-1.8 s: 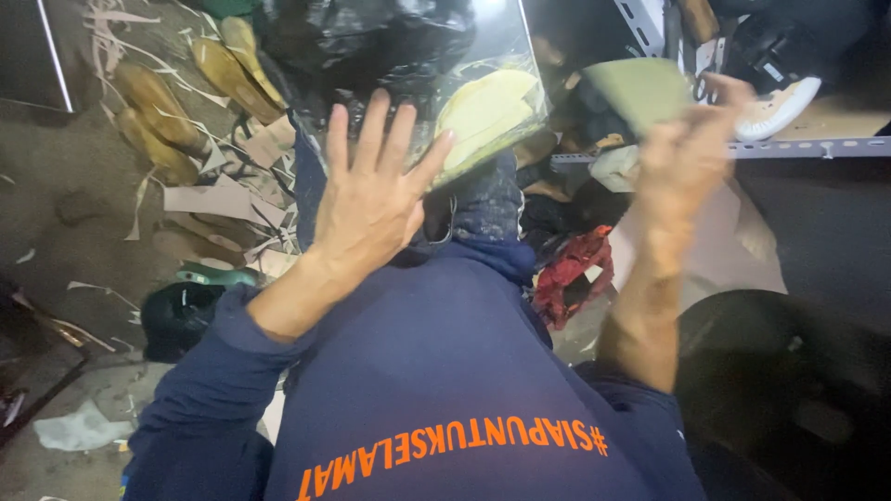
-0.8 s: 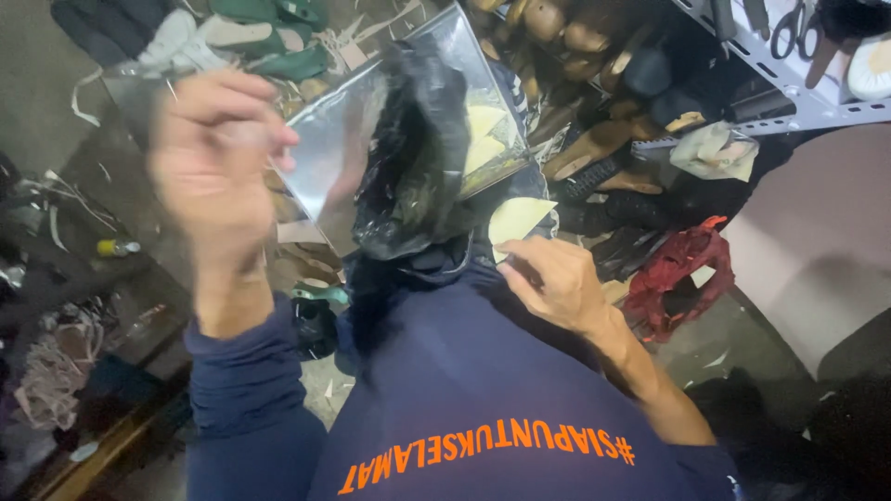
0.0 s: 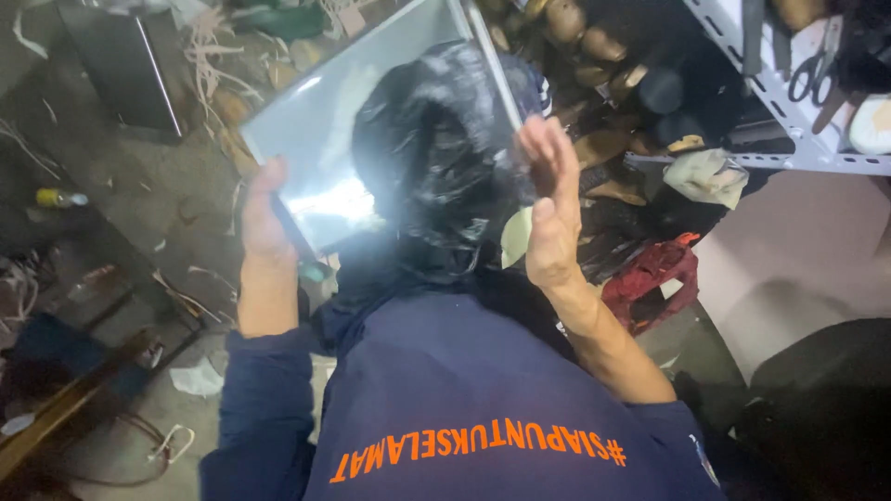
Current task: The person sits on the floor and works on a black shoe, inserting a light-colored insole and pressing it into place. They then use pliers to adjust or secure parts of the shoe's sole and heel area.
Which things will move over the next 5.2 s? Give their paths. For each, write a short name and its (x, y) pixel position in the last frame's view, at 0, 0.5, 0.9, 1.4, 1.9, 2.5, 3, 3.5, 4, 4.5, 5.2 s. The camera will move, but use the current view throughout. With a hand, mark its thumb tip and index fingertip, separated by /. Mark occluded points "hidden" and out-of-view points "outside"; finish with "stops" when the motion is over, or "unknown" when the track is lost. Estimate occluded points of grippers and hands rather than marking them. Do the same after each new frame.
shiny metal tray: (373, 122) (285, 198) (306, 218) (306, 209) stops
black plastic bag: (439, 146) (283, 153) (333, 184) (323, 190) stops
pale yellow insert piece: (517, 237) (517, 237) (517, 237) (517, 237) (517, 237) (517, 237) (517, 237) (577, 213) (511, 201) (573, 118) (576, 142)
black shoe upper: hidden (417, 220) (412, 228) (437, 236) (456, 236) (473, 251) (473, 227) (479, 225) (481, 243) (474, 229) (478, 225)
left hand: (281, 148)/(291, 148) (251, 232)/(269, 236) (297, 233)/(271, 243) (418, 188)/(430, 182) (443, 223)/(450, 211) (457, 234)/(470, 228) (457, 217)/(465, 199) (466, 207)/(469, 183) (481, 171)/(499, 159) (457, 171)/(470, 182) (471, 176)/(485, 191)
right hand: (530, 196)/(540, 122) (430, 240)/(444, 188) (421, 222)/(421, 214) (444, 254)/(439, 256) (468, 260)/(465, 247) (495, 181)/(489, 182) (556, 201)/(562, 172) (601, 219)/(599, 212) (536, 204)/(543, 190) (578, 148)/(569, 135) (593, 161)/(597, 158)

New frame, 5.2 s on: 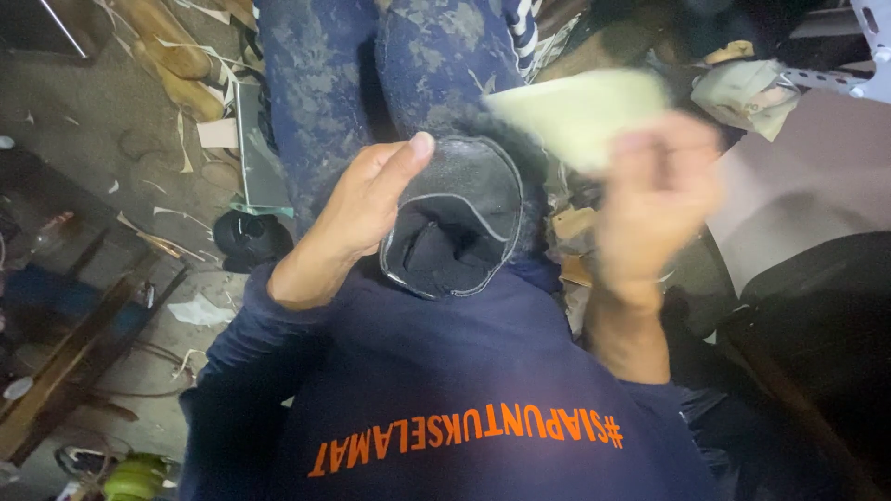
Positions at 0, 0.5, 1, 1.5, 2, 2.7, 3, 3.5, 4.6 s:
pale yellow insert piece: (582, 117) (456, 189) (454, 187) (458, 185) (468, 197) (455, 224) (455, 222) (455, 204) hidden
black shoe upper: (452, 216) (448, 234) (445, 234) (447, 234) (456, 245) (432, 275) (436, 271) (446, 259) (460, 277)
left hand: (440, 154)/(462, 167) (448, 215)/(475, 147) (423, 183)/(462, 147) (455, 200)/(471, 159) (447, 199)/(465, 186) (412, 221)/(439, 221) (414, 233)/(434, 178) (455, 252)/(456, 183) (459, 248)/(468, 234)
right hand: (605, 133)/(610, 127) (492, 182)/(503, 174) (496, 177)/(501, 176) (494, 180)/(501, 179) (489, 203)/(512, 146) (415, 317)/(410, 296) (478, 260)/(465, 249) (487, 245)/(522, 195) (493, 206)/(490, 205)

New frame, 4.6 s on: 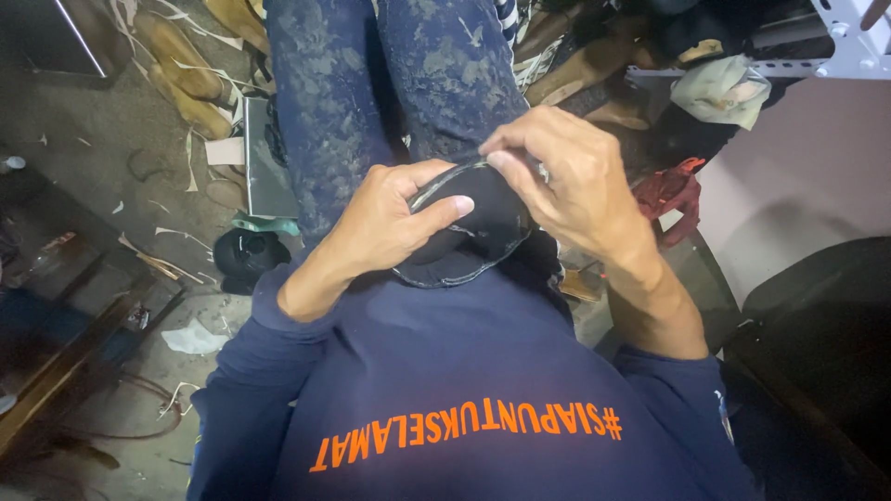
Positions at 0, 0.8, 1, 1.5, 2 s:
black shoe upper: (466, 223) (455, 223) (458, 219) (442, 189) (400, 92)
left hand: (464, 197)/(471, 188) (468, 190)/(450, 187) (456, 176)/(446, 200) (340, 241)/(394, 189) (380, 142)/(396, 133)
right hand: (497, 140)/(494, 143) (471, 184)/(479, 166) (472, 168)/(475, 168) (535, 173)/(453, 165) (450, 187)/(529, 71)

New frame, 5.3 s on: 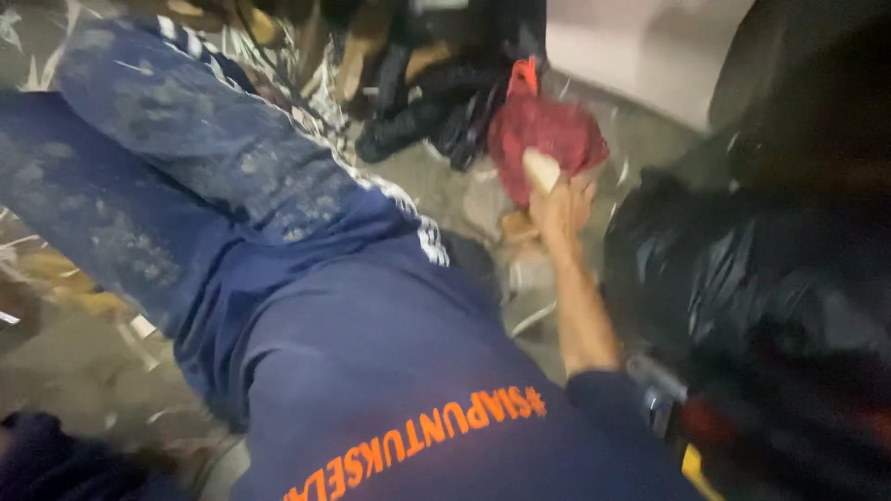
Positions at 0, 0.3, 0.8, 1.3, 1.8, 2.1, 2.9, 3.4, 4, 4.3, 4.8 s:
black shoe upper: hidden (159, 236) (169, 219) (169, 219) (169, 219) (169, 219) (169, 219) (1, 285) (52, 173) (101, 163) (107, 162)
wooden shoe last with insole: (542, 173) (504, 208) (499, 193) (475, 204) (460, 127) (491, 107) (335, 142) (32, 142) outside outside outside
red patterned cloth: (547, 136) (547, 136) (547, 136) (509, 157) (522, 163) (556, 134) (407, 167) stops
left hand: outside/(7, 256) (153, 265)/(124, 314) (492, 179)/(479, 201) (492, 195)/(471, 183) (478, 139)/(451, 114) (496, 127)/(477, 75) (137, 269)/(118, 269) outside (23, 237)/outside (23, 230)/(32, 219) (49, 218)/(55, 219)
right hand: (538, 189)/(563, 178) (509, 209)/(521, 195) (507, 201)/(526, 191) (517, 152)/(526, 163) (574, 173)/(581, 170) (589, 137)/(594, 132) (370, 133)/(334, 134) (108, 160)/(54, 109) (111, 206)/(32, 82) (112, 167)/(40, 98) (96, 150)/(46, 85)

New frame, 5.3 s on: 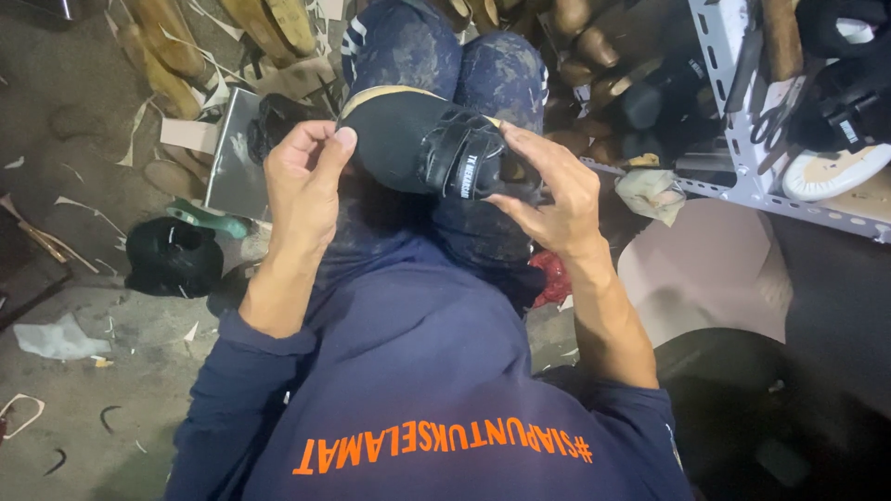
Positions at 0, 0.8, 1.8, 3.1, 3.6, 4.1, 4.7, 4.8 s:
black shoe upper: (432, 145) (439, 130) (410, 135) (425, 132) (411, 136) (432, 137) (404, 141) (402, 140)
wooden shoe last with insole: (411, 118) (450, 136) (436, 142) (447, 140) (437, 141) (458, 140) (428, 147) (427, 147)
left hand: (349, 131)/(346, 134) (337, 111)/(342, 118) (317, 118)/(314, 120) (337, 120)/(330, 118) (324, 120)/(319, 120) (329, 124)/(327, 122) (321, 121)/(309, 123) (322, 120)/(312, 125)
right hand: (482, 192)/(507, 136) (479, 180)/(505, 122) (521, 188)/(587, 116) (477, 170)/(508, 132) (529, 191)/(588, 125) (532, 153)/(525, 133) (537, 193)/(595, 124) (510, 200)/(565, 124)

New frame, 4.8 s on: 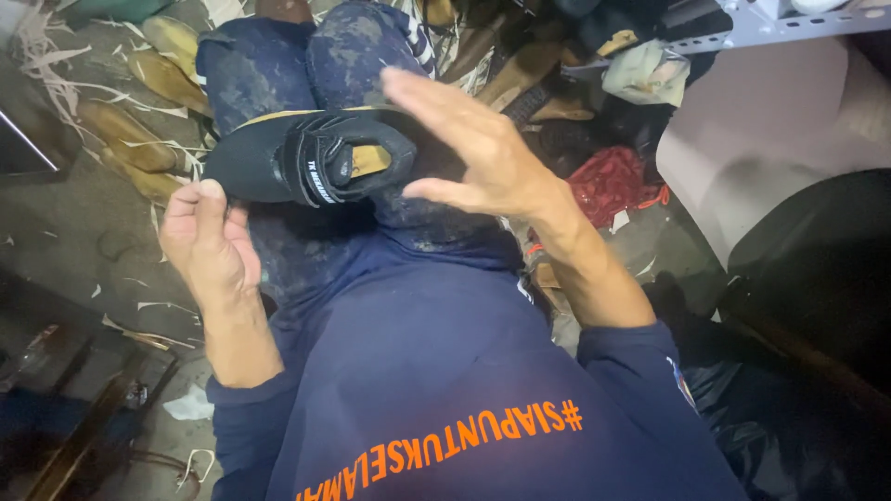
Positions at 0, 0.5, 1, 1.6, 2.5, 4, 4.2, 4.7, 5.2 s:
black shoe upper: (312, 159) (308, 152) (316, 153) (317, 163) (397, 158) (190, 246) (172, 207) (122, 183) (110, 158)
wooden shoe last with insole: (334, 156) (332, 151) (338, 149) (333, 154) (410, 208) (203, 305) (178, 271) (174, 235) (165, 214)
left hand: (212, 184)/(208, 192) (210, 174)/(207, 184) (229, 181)/(227, 186) (233, 221)/(237, 228) (413, 207)/(436, 146) (82, 362)/(18, 292) (107, 317)/(21, 247) (130, 244)/(94, 173) (116, 217)/(81, 151)
right hand: (395, 192)/(396, 91) (388, 162)/(377, 116) (393, 153)/(382, 105) (246, 193)/(221, 193) (393, 197)/(366, 144) (336, 279)/(333, 195) (299, 238)/(282, 172) outside outside

